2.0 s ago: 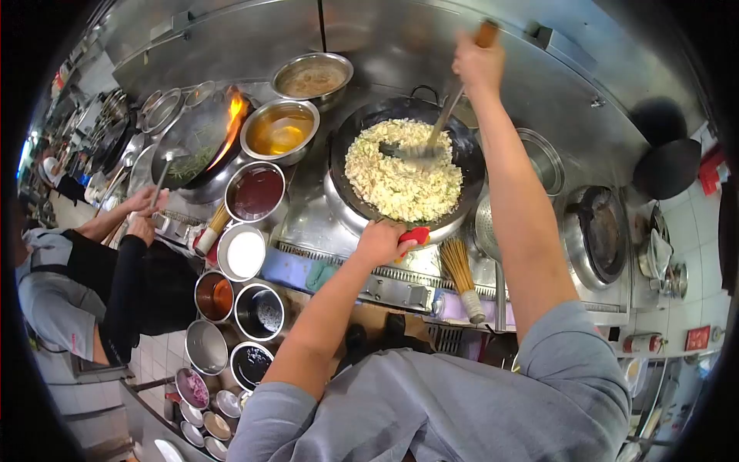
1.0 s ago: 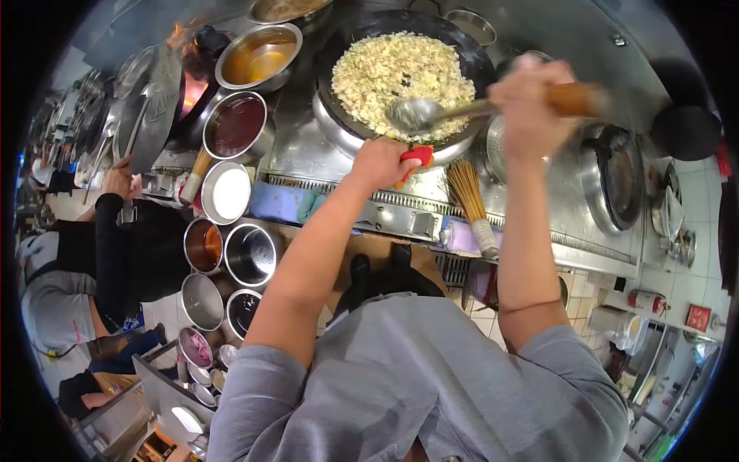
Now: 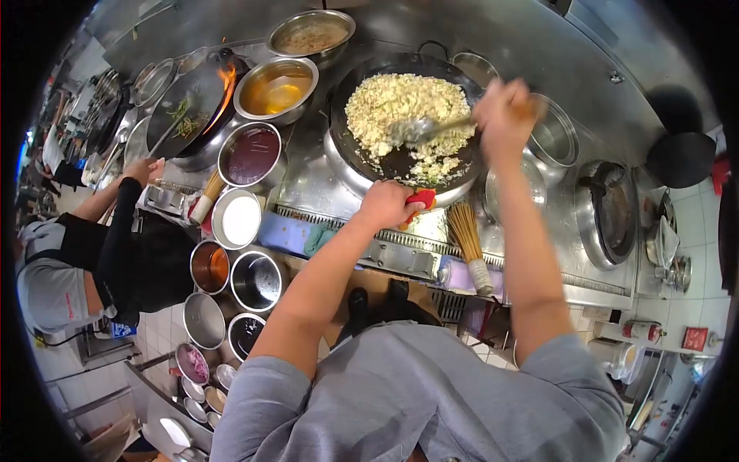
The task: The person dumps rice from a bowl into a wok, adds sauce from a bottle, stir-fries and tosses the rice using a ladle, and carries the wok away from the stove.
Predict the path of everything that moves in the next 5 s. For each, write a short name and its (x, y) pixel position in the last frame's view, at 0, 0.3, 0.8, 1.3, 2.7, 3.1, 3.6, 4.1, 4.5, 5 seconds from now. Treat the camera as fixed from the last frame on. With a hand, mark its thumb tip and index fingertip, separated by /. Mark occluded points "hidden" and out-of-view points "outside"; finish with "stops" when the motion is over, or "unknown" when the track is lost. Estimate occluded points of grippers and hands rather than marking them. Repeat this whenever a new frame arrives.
large black wok: (410, 122) (412, 123) (413, 121) (413, 123) (388, 177) (402, 162) (398, 184) (397, 180) stops
steel ladle with wooden handle: (456, 122) (460, 96) (472, 87) (498, 104) (450, 177) (453, 170) (472, 181) (482, 199) (477, 198) (497, 197)
red and yellow cloth: (420, 200) (421, 200) (420, 200) (420, 200) (419, 274) (416, 256) (420, 283) (425, 293) (420, 295) (445, 269)
left hand: (424, 207)/(406, 202) (425, 206)/(405, 203) (423, 207)/(405, 201) (421, 206)/(405, 202) (422, 277)/(404, 277) (422, 268)/(404, 267) (426, 287)/(404, 284) (436, 271)/(409, 274) (433, 285)/(408, 284) (456, 255)/(427, 256)
right hand: (501, 77)/(507, 100) (481, 30)/(497, 49) (515, 32)/(519, 50) (534, 14)/(547, 47) (526, 109)/(530, 134) (521, 102)/(516, 120) (533, 104)/(536, 128) (552, 91)/(556, 120) (538, 106)/(543, 135) (588, 85)/(591, 119)

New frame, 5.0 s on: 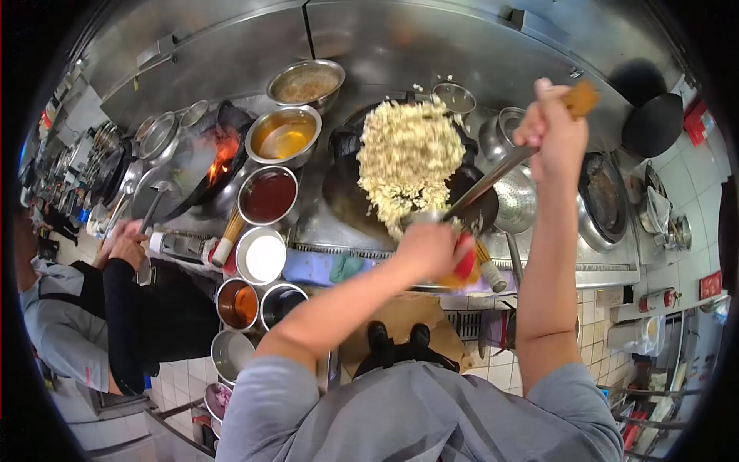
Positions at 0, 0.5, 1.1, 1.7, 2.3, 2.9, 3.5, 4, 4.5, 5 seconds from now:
large black wok: (410, 188) (409, 176) (407, 149) (410, 149) (409, 151) (410, 148) (409, 147) (412, 149) stops
steel ladle with wooden handle: (494, 176) (488, 177) (479, 101) (431, 127) (433, 102) (441, 156) (434, 120) (462, 97) (448, 113) (441, 142)
red and yellow cloth: (464, 258) (462, 233) (439, 211) (436, 213) (436, 213) stops
left hand: (471, 242)/(447, 251) (470, 217)/(446, 223) (439, 219)/(428, 210) (438, 221)/(421, 220) (434, 219)/(422, 214) (437, 219)/(420, 219) (437, 221)/(420, 220) (433, 218)/(423, 212) (433, 219)/(419, 216) (432, 221)/(418, 221)
right hand: (535, 84)/(543, 106) (550, 112)/(549, 131) (529, 24)/(529, 46) (433, 79)/(445, 98) (452, 46)/(462, 63) (455, 118)/(465, 138) (457, 76)/(466, 94) (459, 39)/(470, 51) (439, 49)/(451, 59) (454, 92)/(464, 107)

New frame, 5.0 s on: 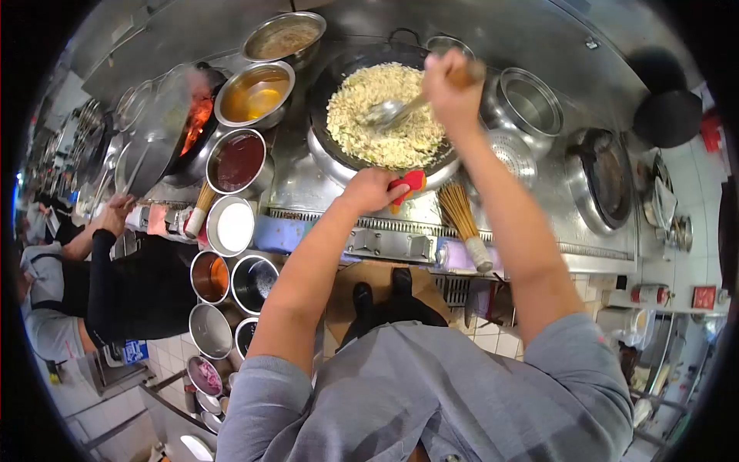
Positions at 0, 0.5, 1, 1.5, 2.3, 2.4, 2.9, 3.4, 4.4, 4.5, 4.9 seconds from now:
large black wok: (388, 111) (386, 146) (381, 160) (378, 152) (375, 162) (381, 142) (380, 130) (385, 136) (386, 149) (380, 135) (385, 111)
steel ladle with wooden handle: (417, 102) (459, 120) (463, 133) (468, 131) (476, 166) (459, 144) (428, 143) (438, 141) (447, 62) (462, 47) (437, 76)
red and yellow cloth: (409, 184) (432, 219) (429, 257) (431, 214) (431, 254) (439, 208) (427, 217) (422, 223) (431, 240) (435, 217) (416, 184)
left hand: (410, 190)/(394, 188) (433, 218)/(410, 220) (438, 235)/(412, 238) (435, 200)/(409, 203) (439, 232)/(411, 234) (442, 194)/(416, 197) (433, 214)/(414, 214) (426, 231)/(407, 233) (436, 249)/(416, 250) (438, 213)/(418, 216) (417, 196)/(405, 186)
right hand: (437, 41)/(449, 60) (507, 13)/(520, 31) (505, 10)/(522, 33) (528, 12)/(539, 39) (553, 45)/(564, 78) (512, 37)/(521, 67) (482, 81)/(490, 100) (490, 100)/(499, 114) outside/(526, 10) outside (461, 14)/(472, 29)

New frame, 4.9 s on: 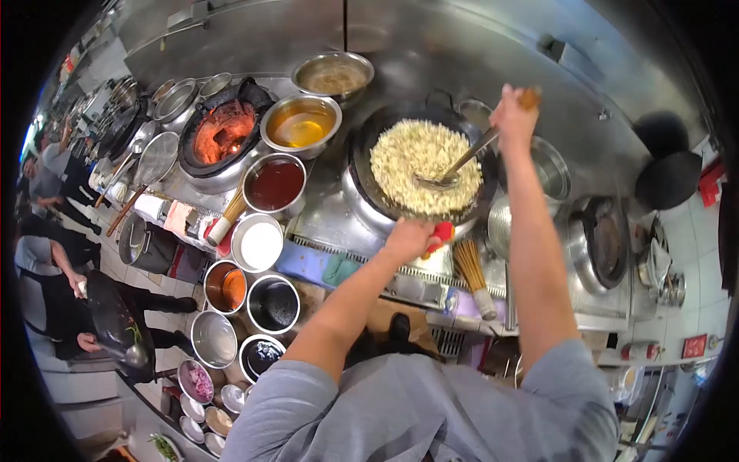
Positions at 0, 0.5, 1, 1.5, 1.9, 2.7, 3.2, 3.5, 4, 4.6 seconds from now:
large black wok: (424, 165) (427, 162) (426, 162) (427, 162) (427, 160) (429, 168) (426, 167) (427, 196) (424, 184) (415, 216)
steel ladle with wooden handle: (479, 144) (475, 173) (479, 139) (472, 133) (505, 125) (484, 152) (483, 187) (476, 169) (473, 189) (493, 205)
red and yellow cloth: (441, 234) (441, 231) (437, 233) (436, 235) (438, 232) (437, 233) (441, 232) (464, 254) (446, 268) (437, 314)
left hand: (441, 245)/(431, 235) (438, 238)/(423, 235) (432, 239)/(420, 233) (442, 247)/(421, 244) (443, 238)/(421, 237) (440, 242)/(424, 237) (443, 240)/(428, 239) (466, 247)/(445, 244) (451, 266)/(433, 263) (441, 318)/(421, 312)
right hand: (506, 94)/(513, 108) (496, 144)/(499, 163) (494, 79)/(502, 102) (481, 79)/(487, 96) (526, 74)/(531, 84) (505, 97)/(509, 117) (533, 138)/(534, 153) (547, 84)/(543, 97) (515, 134)/(519, 149) (533, 147)/(540, 164)

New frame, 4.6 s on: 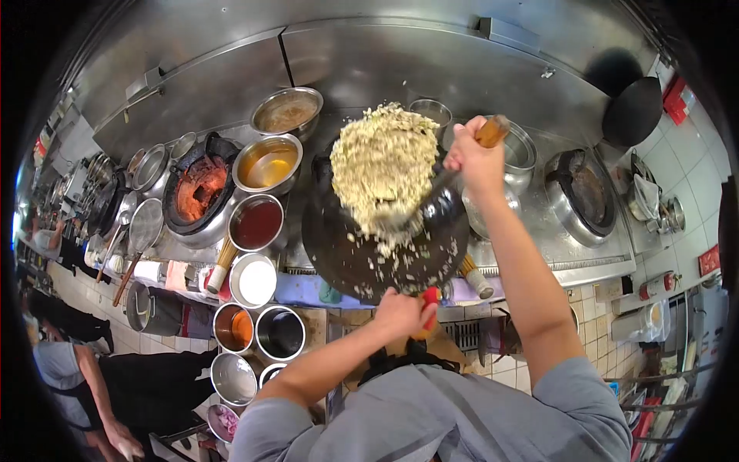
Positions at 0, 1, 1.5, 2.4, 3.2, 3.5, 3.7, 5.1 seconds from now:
large black wok: (386, 219) (382, 202) (390, 187) (383, 171) (387, 168) (386, 169) (385, 167) (392, 169)
steel ladle with wooden handle: (440, 185) (458, 188) (447, 181) (442, 92) (408, 145) (417, 135) (409, 115) (425, 214)
red and yellow cloth: (431, 304) (446, 259) (441, 238) (421, 225) (415, 226) stops
left hand: (435, 306)/(416, 307) (448, 245)/(423, 251) (443, 236)/(423, 245) (424, 234)/(411, 232) (417, 232)/(403, 234) stops
right hand: (460, 122)/(472, 134) (490, 114)/(501, 125) (467, 122)/(481, 133) outside/(479, 24) (401, 103)/(409, 117) (433, 86)/(439, 100) (411, 63)/(421, 77) (459, 274)/(449, 268)

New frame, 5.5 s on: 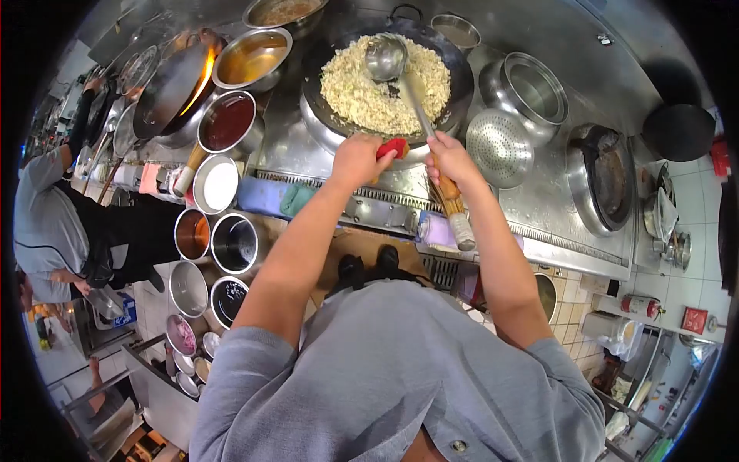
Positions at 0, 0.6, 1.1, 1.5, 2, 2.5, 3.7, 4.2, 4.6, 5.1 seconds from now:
large black wok: (387, 79) (399, 81) (392, 80) (382, 77) (375, 79) (360, 126) (379, 74) stops
steel ladle with wooden handle: (420, 115) (390, 126) (439, 115) (445, 118) (459, 176) (415, 140) (416, 67) (425, 23) (397, 7) (419, 8)
red and yellow cloth: (393, 149) (383, 150) (390, 152) (389, 151) (402, 153) (387, 229) (402, 148) stops
left hand: (393, 155)/(378, 151) (386, 152)/(370, 137) (385, 154)/(376, 148) (381, 149)/(372, 153) (399, 159)/(384, 162) (393, 234)/(382, 222) (401, 154)/(386, 152) (399, 160)/(384, 156) (398, 157)/(383, 151) (394, 157)/(382, 149)
right hand: (431, 144)/(429, 136) (410, 164)/(408, 143) (457, 155)/(456, 141) (468, 161)/(470, 142) (503, 281)/(505, 229) (444, 213)/(442, 173) (465, 7)/(475, 28) outside outside outside

